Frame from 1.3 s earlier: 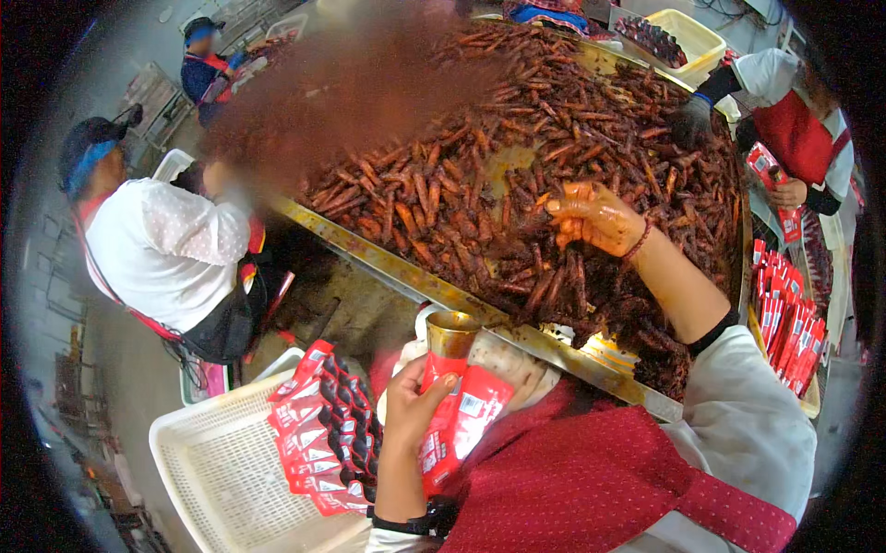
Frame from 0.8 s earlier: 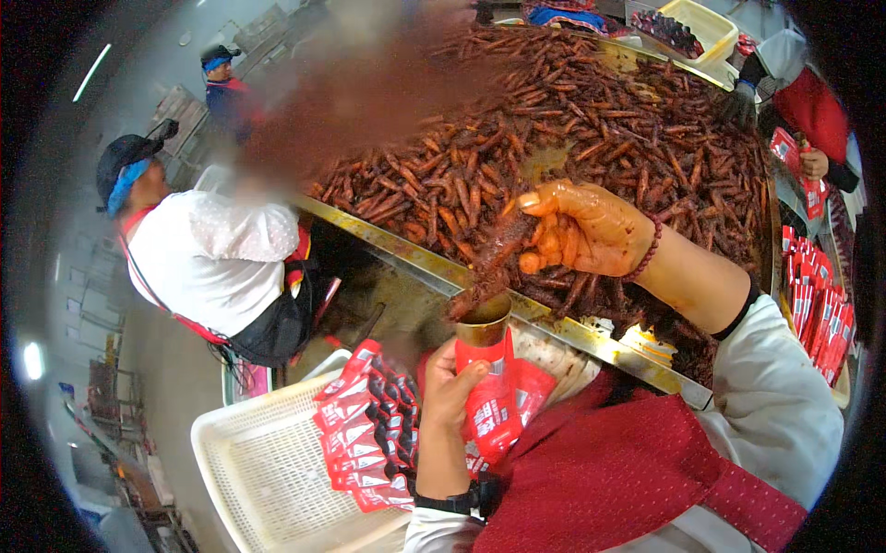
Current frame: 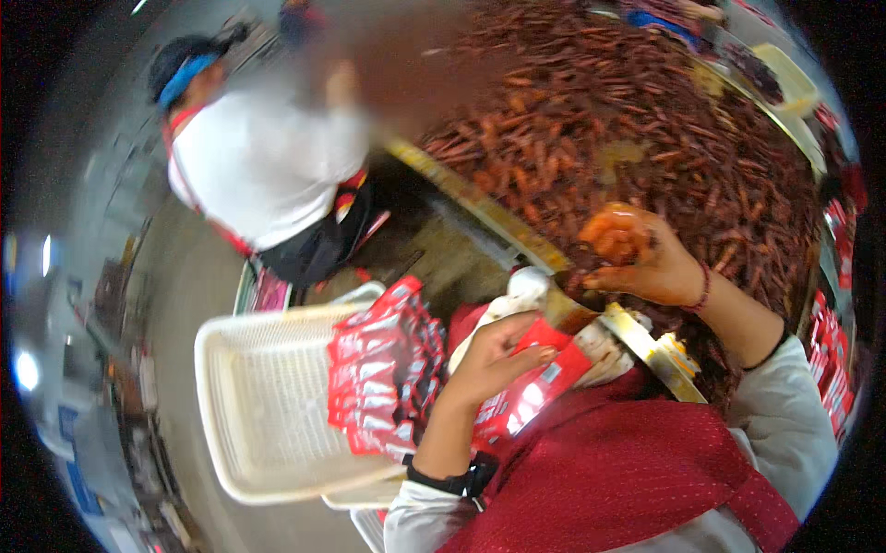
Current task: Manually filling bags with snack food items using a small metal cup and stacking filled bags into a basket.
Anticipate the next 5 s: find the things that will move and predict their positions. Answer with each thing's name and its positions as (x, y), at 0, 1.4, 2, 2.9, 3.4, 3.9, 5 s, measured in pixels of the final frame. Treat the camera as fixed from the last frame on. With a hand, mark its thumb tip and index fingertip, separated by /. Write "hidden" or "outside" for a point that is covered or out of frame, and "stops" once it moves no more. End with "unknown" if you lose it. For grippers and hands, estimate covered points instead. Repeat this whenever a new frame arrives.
small metal funnel cup: (570, 301) (617, 272) (547, 352) (571, 293) (581, 272) (641, 182) (563, 360)
red snack bag: hidden (517, 382) (523, 404) (533, 363) (425, 388) hidden hidden
red snack bag: hidden hidden hidden hidden (516, 382) (540, 378) (522, 408)
left hand: (551, 353)/(554, 323) (526, 375)/(525, 369) (545, 388)/(549, 366) (567, 336)/(569, 306) (453, 340)/(461, 319) (538, 368)/(529, 352) (553, 395)/(552, 375)
right hand: (592, 279)/(590, 251) (636, 244)/(609, 266) (610, 300)/(597, 286) (622, 278)/(604, 238) (589, 273)/(564, 284) (663, 168)/(636, 169) (594, 368)/(585, 367)

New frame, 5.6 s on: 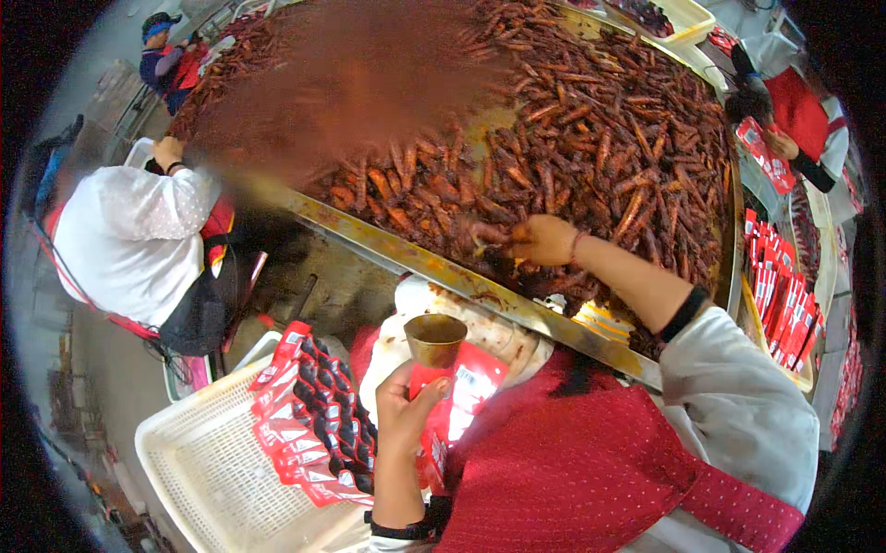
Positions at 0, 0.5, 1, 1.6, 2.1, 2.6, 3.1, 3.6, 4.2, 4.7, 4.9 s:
small metal funnel cup: (435, 340) (455, 288) (434, 325) (486, 275) (487, 309) (466, 367) (432, 339) (490, 338) (451, 291) (508, 220) (535, 212)
red snack bag: (432, 415) (436, 384) (312, 457) hidden hidden hidden hidden hidden hidden hidden hidden
red snack bag: hidden hidden (383, 459) (440, 402) (440, 410) (453, 426) (427, 416) (460, 409) (297, 462) hidden hidden
red snack bag: hidden hidden hidden hidden hidden hidden hidden hidden (415, 429) (452, 399) (453, 395)
sauce-coated snack piece: hidden hidden hidden hidden hidden hidden (491, 199) (506, 300) hidden hidden hidden
left hand: (447, 379)/(437, 356) (460, 347)/(455, 310) (318, 428)/(304, 407) (437, 381)/(430, 377) (448, 407)/(438, 406) (477, 405)/(470, 383) (447, 377)/(442, 363) (480, 379)/(474, 357) (322, 430)/(315, 410) (446, 382)/(436, 373) (438, 377)/(430, 380)
right hand: (515, 254)/(522, 247) (499, 264)/(470, 228) (436, 344)/(442, 349) (492, 271)/(486, 295) (489, 282)/(475, 310) (470, 405)/(468, 378) (504, 207)/(507, 203) (500, 304)/(498, 270) (457, 308)/(457, 322) (516, 211)/(501, 233) (542, 200)/(528, 229)

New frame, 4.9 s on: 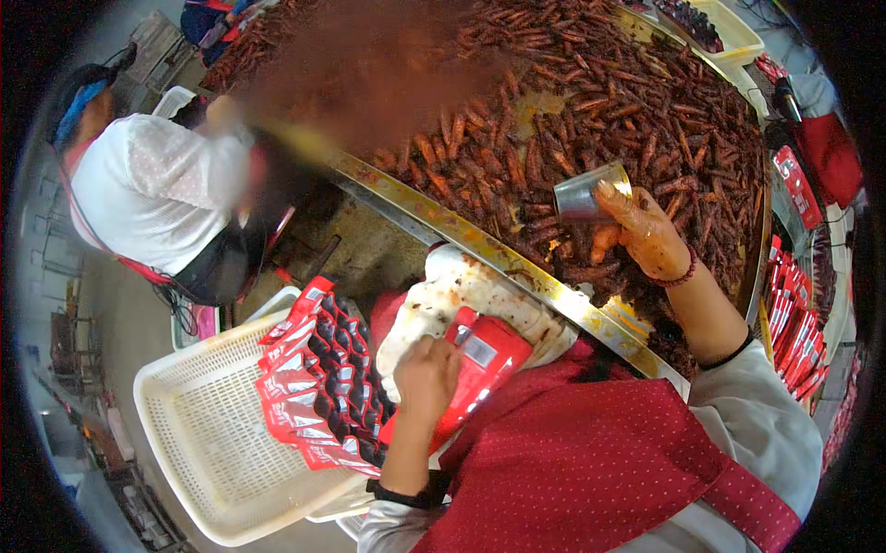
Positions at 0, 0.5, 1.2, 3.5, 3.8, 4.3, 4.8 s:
small metal funnel cup: (591, 194) (565, 232) (545, 279) (534, 231) (576, 225) (542, 292) (486, 320)
red snack bag: hidden hidden hidden (458, 386) (470, 373) (466, 376) (474, 393)
left hand: (462, 350)/(454, 351) (461, 375)/(453, 371) (467, 363)/(457, 362) (444, 378)/(427, 368) (465, 365)/(455, 358) (467, 365)/(454, 362) (498, 366)/(494, 337)
right hand: (602, 182)/(581, 210) (573, 225)/(556, 247) (559, 254)/(534, 279) (539, 237)/(547, 268) (581, 221)/(581, 251) (553, 268)/(532, 298) (592, 282)/(586, 261)

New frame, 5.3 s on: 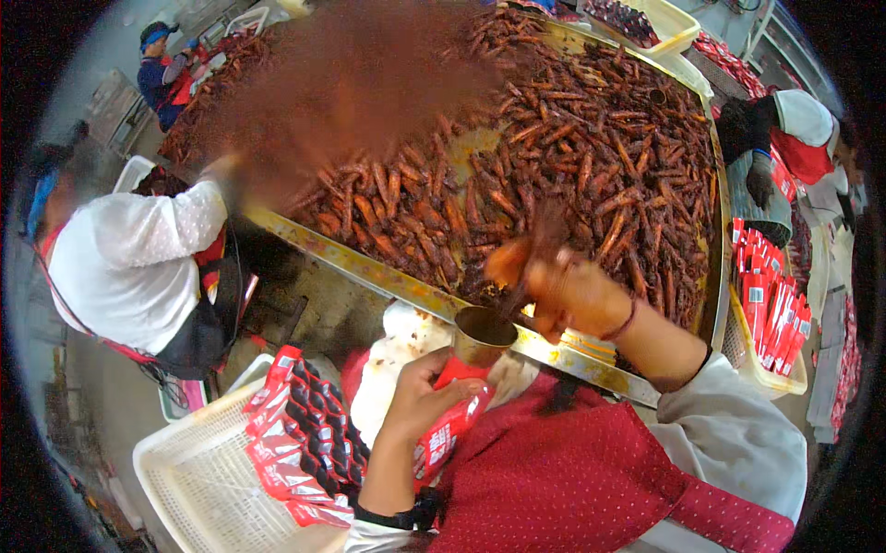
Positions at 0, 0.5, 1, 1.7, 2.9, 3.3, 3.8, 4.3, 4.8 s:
small metal funnel cup: (483, 336) (441, 379) (466, 330) (472, 326) (402, 372) (418, 347) (431, 338) (409, 345) (446, 340)
red snack bag: hidden hidden (505, 418) (490, 437) (406, 452) (411, 434) (424, 421) (438, 404) hidden
sauce-coated snack piece: hidden hidden hidden hidden hidden (497, 231) (483, 180) hidden hidden
left hand: (478, 381)/(474, 361) (432, 364)/(429, 344) (339, 405)/(301, 392) (462, 383)/(456, 374) (419, 408)/(409, 384) (428, 383)/(423, 364) (445, 376)/(440, 357) (426, 342)/(422, 328) (334, 374)/(322, 359)
right hand: (530, 278)/(503, 269) (431, 381)/(461, 353) (465, 358)/(490, 358) (470, 340)/(487, 360) (501, 278)/(503, 271) (496, 246)/(503, 239) (479, 215)/(479, 215) (445, 401)/(466, 376) (432, 385)/(455, 388)

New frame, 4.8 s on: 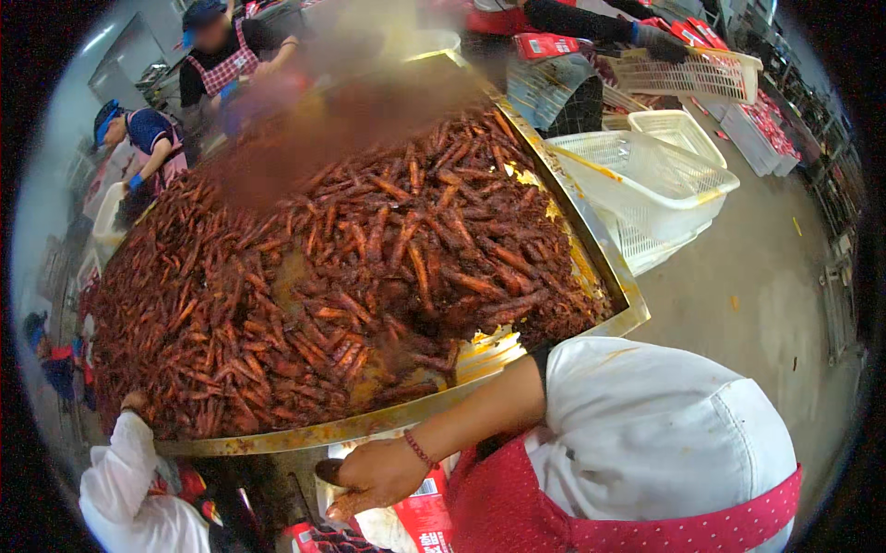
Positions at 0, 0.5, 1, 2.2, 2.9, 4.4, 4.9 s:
small metal funnel cup: (332, 476) (335, 456) (354, 435) (352, 503) (372, 448) (335, 377) (364, 455)
red snack bag: (426, 512) (419, 506) (407, 531) outside (381, 532) hidden hidden
red snack bag: hidden hidden hidden hidden hidden (417, 502) (408, 519)
left hand: (315, 530)/(300, 525) (390, 478)/(368, 472) (411, 503)/(405, 498) (389, 519)/(354, 505) (385, 477)/(360, 458) (413, 502)/(393, 502) (404, 509)/(389, 505)
right hand: (336, 515)/(377, 495) (335, 472)/(368, 464) (344, 427)/(360, 440) (410, 353)/(412, 341) (346, 427)/(346, 409) (325, 361)/(357, 380) (346, 435)/(367, 456)

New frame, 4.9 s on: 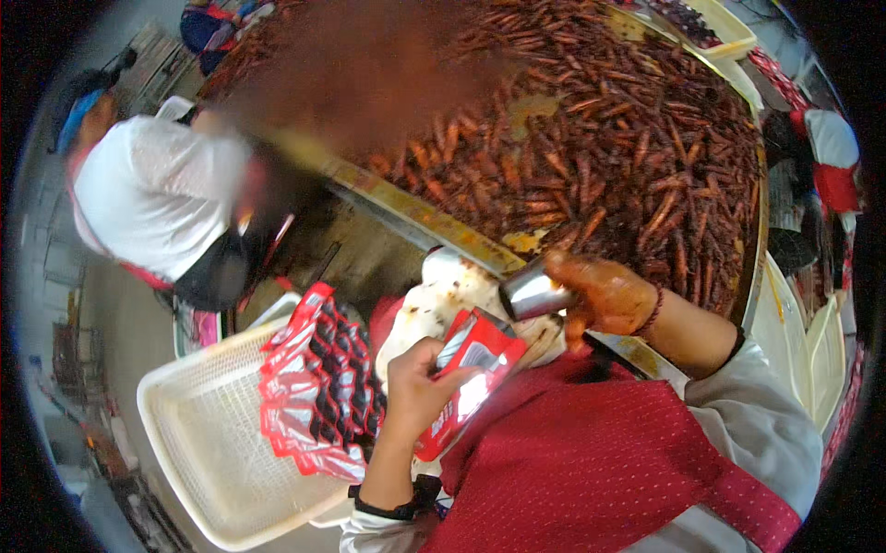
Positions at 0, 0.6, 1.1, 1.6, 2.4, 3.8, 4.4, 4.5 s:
small metal funnel cup: (537, 288) (463, 325) (475, 292) (512, 272) (561, 165) (469, 315) (519, 264) (524, 261)
red snack bag: (465, 376) (461, 395) (459, 375) (476, 365) hidden hidden hidden hidden
red snack bag: hidden hidden hidden hidden (461, 384) (460, 391) (480, 365) (480, 366)
sauce-coated snack piece: hidden (524, 216) (514, 184) hidden hidden hidden hidden hidden
left hand: (473, 364)/(462, 349) (477, 368)/(470, 344) (483, 338)/(479, 322) (513, 328)/(515, 292) (426, 373)/(407, 358) (477, 364)/(475, 335) (512, 325)/(509, 304) (521, 322)/(511, 296)
right hand: (555, 255)/(527, 291) (538, 231)/(543, 226) (533, 196)/(519, 180) (558, 274)/(539, 253) (587, 140)/(559, 162) (562, 253)/(562, 238) (571, 235)/(550, 226) (574, 272)/(550, 260)

